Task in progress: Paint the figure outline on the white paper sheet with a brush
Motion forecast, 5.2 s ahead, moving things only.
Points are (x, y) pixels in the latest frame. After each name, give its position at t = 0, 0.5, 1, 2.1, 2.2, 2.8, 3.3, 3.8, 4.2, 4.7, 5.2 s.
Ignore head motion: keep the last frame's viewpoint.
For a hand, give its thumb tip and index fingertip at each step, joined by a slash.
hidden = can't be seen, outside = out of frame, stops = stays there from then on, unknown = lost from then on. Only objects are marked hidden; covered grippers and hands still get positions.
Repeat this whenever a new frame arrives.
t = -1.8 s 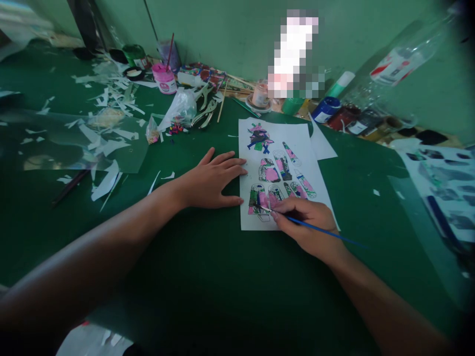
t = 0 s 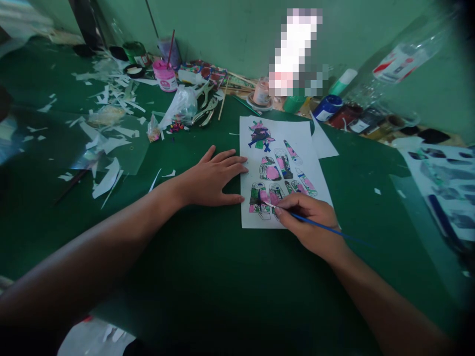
blue paintbrush: (306, 221) (306, 222) (306, 222) (305, 223) (304, 223) (304, 224) (304, 223) (305, 223) (303, 223) (328, 218) (353, 203)
right hand: (277, 210)/(277, 212) (277, 213)/(279, 216) (276, 213)/(277, 216) (275, 214)/(276, 215) (274, 215)/(276, 217) (273, 214)/(274, 217) (274, 214)/(276, 217) (274, 215)/(277, 218) (274, 214)/(275, 216) (294, 204)/(297, 208) (326, 183)/(328, 183)

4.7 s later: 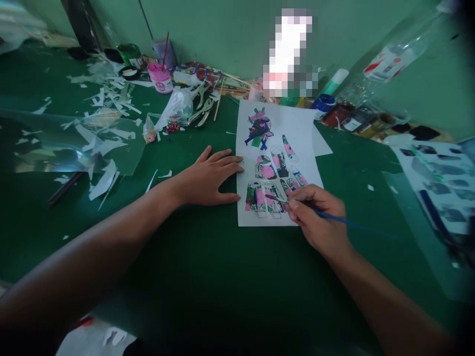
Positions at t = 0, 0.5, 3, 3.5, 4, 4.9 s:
blue paintbrush: (321, 214) (344, 199) (322, 205) hidden hidden (406, 262)
white paper sheet with painted figure: (277, 168) (277, 168) (275, 191) hidden (321, 226) (264, 253)
right hand: (288, 202)/(291, 205) (319, 180)/(321, 180) (317, 199)/(304, 183) unknown

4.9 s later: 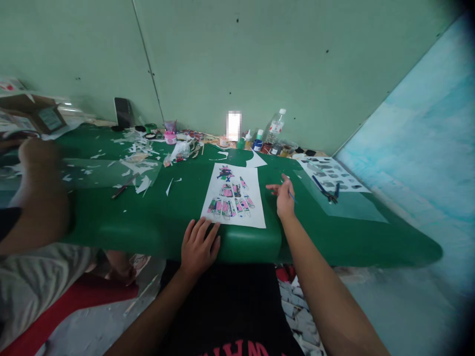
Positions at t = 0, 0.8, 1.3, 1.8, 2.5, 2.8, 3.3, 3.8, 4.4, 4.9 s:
blue paintbrush: (289, 191) (282, 203) (282, 201) (299, 202) (294, 201) (291, 200) (287, 202) (285, 201) (291, 205) (281, 222)
right hand: (286, 182)/(274, 177) (267, 199)/(272, 200) (273, 195)/(270, 190) (293, 200)/(293, 207) (288, 207)/(293, 206) (286, 206)/(292, 206) (284, 210)/(291, 208) (279, 204)/(290, 208) (282, 202)/(284, 203) (268, 221)/(263, 214)

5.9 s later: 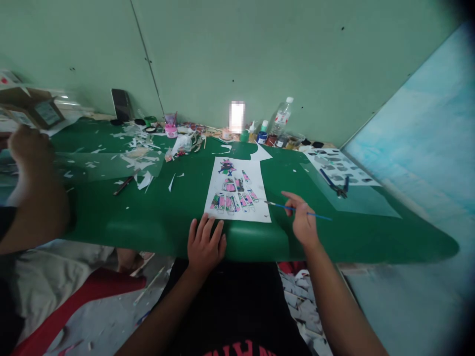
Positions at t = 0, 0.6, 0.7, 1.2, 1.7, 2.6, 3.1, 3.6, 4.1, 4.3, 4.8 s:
blue paintbrush: (295, 210) (278, 190) (279, 190) (274, 192) (272, 195) (271, 195) (271, 196) (268, 196) (269, 197) (267, 199) (263, 198)
left hand: (222, 235)/(223, 222) (223, 233)/(223, 219) (223, 231)/(222, 218) (229, 230)/(227, 214) (238, 224)/(232, 208) stops
right hand: (300, 201)/(281, 196) (278, 188)/(281, 185) (277, 189)/(280, 186) (271, 191)/(274, 192) (267, 191)/(269, 198) (264, 194)/(266, 196) (264, 195)/(265, 196) (263, 195)/(265, 196) (261, 197)/(263, 196) (258, 201)/(259, 199) (255, 197)/(257, 199)

